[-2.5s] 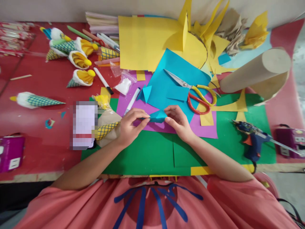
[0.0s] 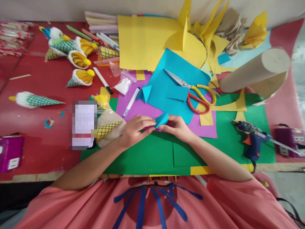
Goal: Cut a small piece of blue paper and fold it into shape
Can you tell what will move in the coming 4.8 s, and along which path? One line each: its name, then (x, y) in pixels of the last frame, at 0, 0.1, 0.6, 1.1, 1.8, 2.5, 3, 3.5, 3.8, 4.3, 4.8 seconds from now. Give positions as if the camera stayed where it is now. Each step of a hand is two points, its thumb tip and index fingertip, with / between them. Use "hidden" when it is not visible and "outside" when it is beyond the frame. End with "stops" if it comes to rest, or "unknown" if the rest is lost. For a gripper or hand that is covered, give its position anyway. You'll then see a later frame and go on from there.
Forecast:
small folded blue paper piece: (162, 120) (162, 120) (163, 121) (163, 123) (164, 128) (157, 118) (157, 118) (156, 118) (157, 120) (157, 123) (157, 126)
left hand: (155, 128)/(157, 125) (155, 127)/(157, 126) (154, 129)/(157, 128) (154, 130)/(157, 129) (153, 130)/(160, 128) (151, 123)/(155, 120) (151, 124)/(155, 122) (148, 120)/(150, 118) (151, 123)/(152, 116) (154, 122)/(148, 129) (154, 123)/(147, 131)
right hand: (158, 128)/(156, 127) (158, 128)/(156, 127) (158, 130)/(159, 129) (159, 128)/(159, 119) (165, 116)/(161, 119) (162, 125)/(159, 123) (163, 127)/(159, 124) (163, 125)/(160, 115) (159, 126)/(161, 123) (160, 123)/(162, 111) (161, 119)/(162, 124)

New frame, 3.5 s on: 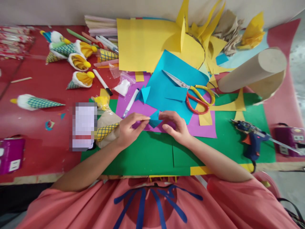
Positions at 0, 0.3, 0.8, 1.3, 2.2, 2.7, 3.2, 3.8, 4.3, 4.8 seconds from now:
small folded blue paper piece: (155, 119) (156, 121) (157, 124) (156, 126) (157, 128) (157, 122) (156, 122) (156, 124) (152, 121) (154, 126)
left hand: (147, 121)/(149, 119) (150, 124)/(151, 116) (153, 123)/(148, 129) (153, 124)/(146, 132) (155, 125)/(146, 133) (156, 126)/(149, 134) (155, 125)/(149, 133) (153, 123)/(150, 128) (154, 123)/(151, 126) (155, 126)/(153, 134)
right hand: (162, 126)/(159, 115) (158, 126)/(160, 124) (159, 124)/(161, 112) (160, 120)/(161, 125) (159, 121)/(161, 126) (157, 124)/(158, 126) (156, 125)/(160, 129) (158, 122)/(160, 123) (160, 121)/(163, 121) (156, 127)/(157, 129)

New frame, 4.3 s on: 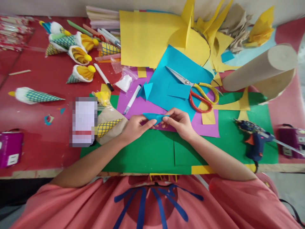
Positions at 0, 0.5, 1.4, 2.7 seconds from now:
left hand: (156, 120)/(153, 124) (157, 123)/(154, 132) (153, 115)/(150, 121) (150, 118)/(153, 117)
right hand: (163, 118)/(165, 119) (159, 124)/(160, 127) (161, 118)/(166, 120) (160, 123)/(164, 126)

